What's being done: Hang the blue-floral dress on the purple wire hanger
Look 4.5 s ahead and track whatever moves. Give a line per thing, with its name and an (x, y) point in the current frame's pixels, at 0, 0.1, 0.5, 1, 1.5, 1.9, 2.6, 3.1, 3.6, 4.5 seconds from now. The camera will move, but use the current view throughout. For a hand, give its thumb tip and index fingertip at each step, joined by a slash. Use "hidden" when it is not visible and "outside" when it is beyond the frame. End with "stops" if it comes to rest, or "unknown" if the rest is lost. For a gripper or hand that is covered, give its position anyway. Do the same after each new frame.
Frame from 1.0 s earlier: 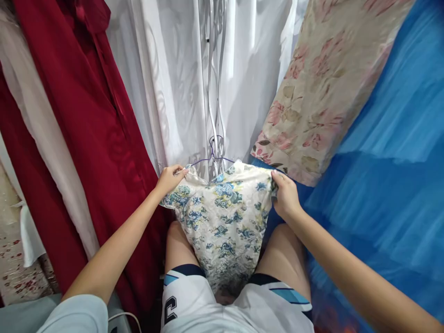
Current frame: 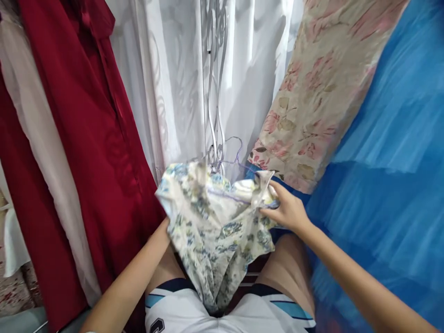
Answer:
blue-floral white dress: (216, 236) (218, 222) (223, 239) (221, 229) (235, 229) (224, 225) (229, 230) (232, 232) (243, 262) (233, 246)
purple wire hanger: (232, 178) (235, 169) (224, 182) (228, 180) stops
right hand: (261, 207)/(265, 180) (262, 196)/(264, 170) (261, 208)/(258, 175) (216, 240)/(219, 250) (226, 250)/(230, 263) (230, 190)/(232, 201) (230, 193)/(233, 201) (241, 216)/(244, 224) (251, 232)/(242, 240) (259, 217)/(257, 214)

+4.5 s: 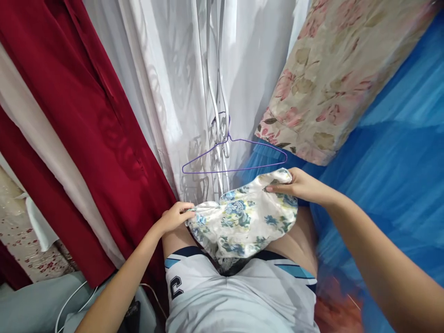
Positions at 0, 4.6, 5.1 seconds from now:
blue-floral white dress: (239, 220) hidden (216, 205)
purple wire hanger: (232, 154) hidden (220, 162)
right hand: (268, 191)/(265, 189) (242, 239)/(235, 235) (228, 221)/(230, 228)

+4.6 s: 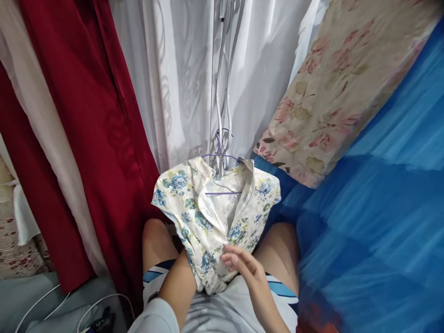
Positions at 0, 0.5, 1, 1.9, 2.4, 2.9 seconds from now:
blue-floral white dress: hidden (210, 215) (219, 213) (215, 220) (216, 206) (219, 246)
right hand: (233, 253)/(225, 248) (220, 232)/(222, 241) (215, 240)/(218, 250) (220, 179)/(223, 187) (207, 212)/(211, 220) unknown

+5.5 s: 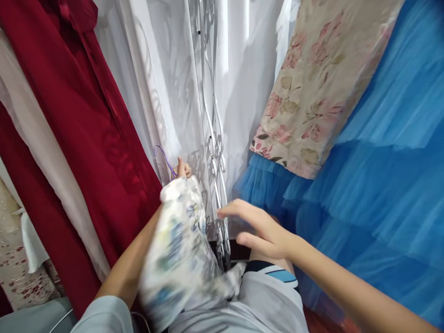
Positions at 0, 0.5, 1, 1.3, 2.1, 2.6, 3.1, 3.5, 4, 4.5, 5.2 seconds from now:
blue-floral white dress: hidden (226, 218) (222, 223) (222, 217) (233, 209) (230, 221) (226, 209) (236, 211) (250, 203) (246, 243) (275, 259)
purple wire hanger: hidden (243, 167) (229, 175) (223, 169) stops
right hand: (233, 238)/(215, 213) (268, 195)/(271, 172) (263, 198)/(260, 169) (232, 236)/(231, 238) (235, 220)/(232, 233) (233, 174)/(228, 183) (227, 196)/(227, 209) (248, 214)/(244, 223) (250, 208)/(256, 194) (250, 223)/(241, 222) (276, 270)/(288, 275)

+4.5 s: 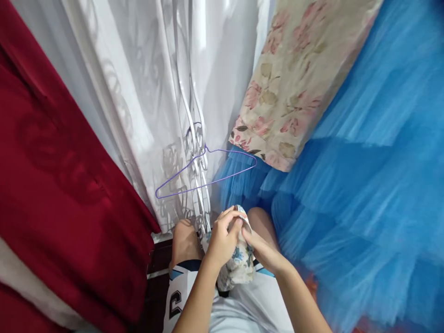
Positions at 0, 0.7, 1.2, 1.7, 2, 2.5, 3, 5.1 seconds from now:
blue-floral white dress: (237, 252) (269, 268) (274, 212) (234, 209) (227, 217) (214, 212) (214, 207) hidden
left hand: (242, 218)/(248, 215) (268, 269)/(266, 265) (245, 227)/(235, 241) (194, 214)/(191, 217) (169, 225)/(173, 226) (156, 182)/(161, 178) (168, 159)/(166, 153) unknown
right hand: (239, 229)/(228, 225) (274, 287)/(283, 283) (284, 168)/(284, 174) (244, 151)/(240, 155) (233, 161)/(228, 160) (236, 160)/(227, 161) (230, 156)/(229, 162) (276, 279)/(257, 270)

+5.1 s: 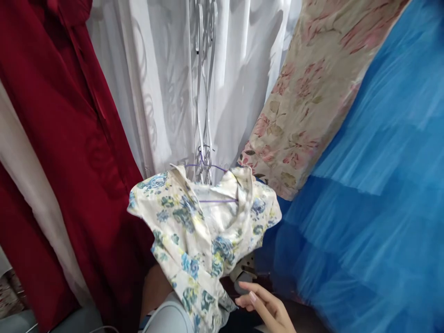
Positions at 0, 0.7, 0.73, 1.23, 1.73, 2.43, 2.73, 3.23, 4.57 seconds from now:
blue-floral white dress: hidden (194, 236) (194, 239) (197, 234) (194, 238) (198, 237) (196, 229) (195, 227) (199, 219)
right hand: (252, 294)/(239, 285) (204, 258)/(204, 262) (204, 256)/(204, 259) (210, 249)/(211, 258) (208, 255)/(209, 269) (214, 257)/(213, 271) (206, 259)/(206, 271) (205, 228)/(208, 243) (187, 230)/(190, 235)

